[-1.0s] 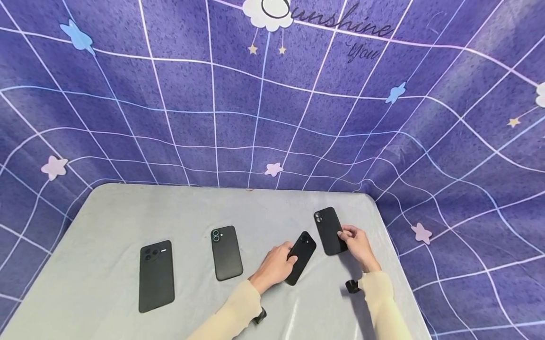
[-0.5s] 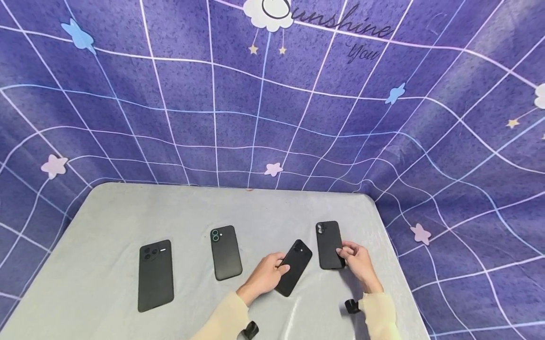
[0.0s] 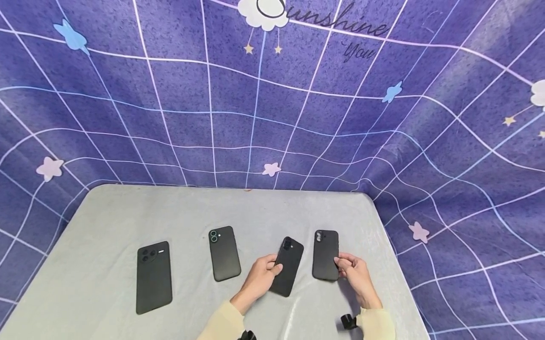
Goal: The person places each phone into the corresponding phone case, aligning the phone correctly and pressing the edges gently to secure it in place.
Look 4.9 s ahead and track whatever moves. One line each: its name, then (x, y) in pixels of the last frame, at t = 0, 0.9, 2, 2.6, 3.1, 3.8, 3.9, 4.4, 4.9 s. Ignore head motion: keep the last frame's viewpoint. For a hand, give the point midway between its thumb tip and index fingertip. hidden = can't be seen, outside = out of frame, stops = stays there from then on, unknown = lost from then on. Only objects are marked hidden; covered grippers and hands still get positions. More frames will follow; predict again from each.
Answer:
black phone case: (325, 255) (320, 260) (303, 258) (298, 258) stops
right hand: (329, 257) (324, 261) (305, 260) (299, 260) stops

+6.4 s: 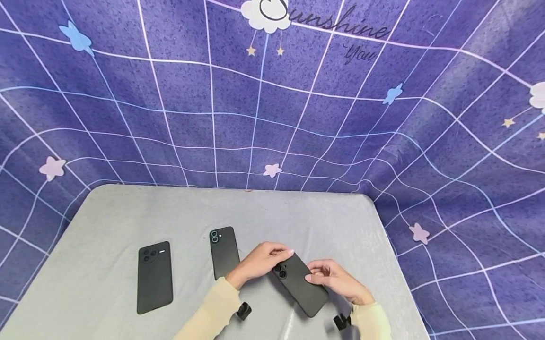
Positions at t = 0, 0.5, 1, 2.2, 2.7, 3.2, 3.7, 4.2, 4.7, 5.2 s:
black smartphone: (301, 283) (300, 284) (300, 279) (304, 254) (305, 252) (305, 252) (305, 253) (306, 253) (308, 252) (311, 251)
black phone case: (301, 283) (300, 284) (300, 279) (304, 254) (305, 252) (305, 252) (305, 253) (306, 253) (308, 252) (311, 251)
left hand: (287, 253) (286, 256) (284, 253) (280, 239) (279, 237) (280, 238) (281, 240) (282, 239) (285, 245) (287, 255)
right hand: (298, 278) (297, 278) (299, 269) (316, 244) (320, 244) (319, 243) (318, 243) (319, 243) (321, 243) (324, 242)

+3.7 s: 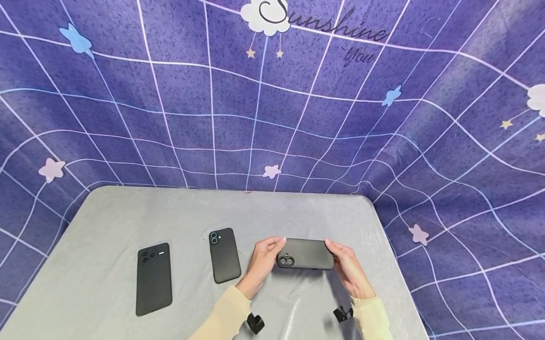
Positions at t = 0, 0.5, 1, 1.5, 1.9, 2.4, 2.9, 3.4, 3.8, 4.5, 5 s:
left hand: (281, 241) (282, 241) (284, 246) (287, 256) (284, 254) (281, 249) (280, 247) (278, 247) stops
right hand: (318, 245) (318, 244) (320, 244) (323, 243) (323, 242) (319, 242) (317, 248) (315, 252) stops

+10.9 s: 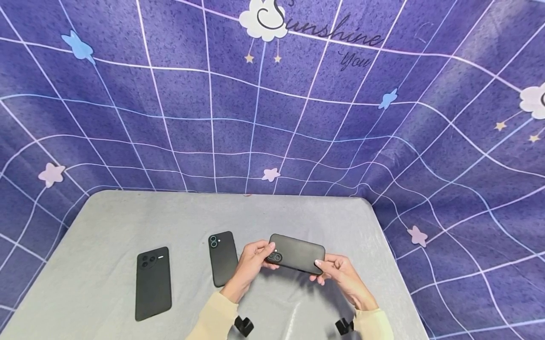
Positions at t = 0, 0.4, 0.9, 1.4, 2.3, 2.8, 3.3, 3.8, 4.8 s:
black smartphone: (296, 254) (296, 253) (297, 252) (297, 253) (297, 253) (296, 251) (297, 252) (300, 259) (296, 272)
black phone case: (296, 254) (296, 253) (297, 252) (297, 253) (297, 253) (296, 251) (297, 252) (300, 259) (296, 272)

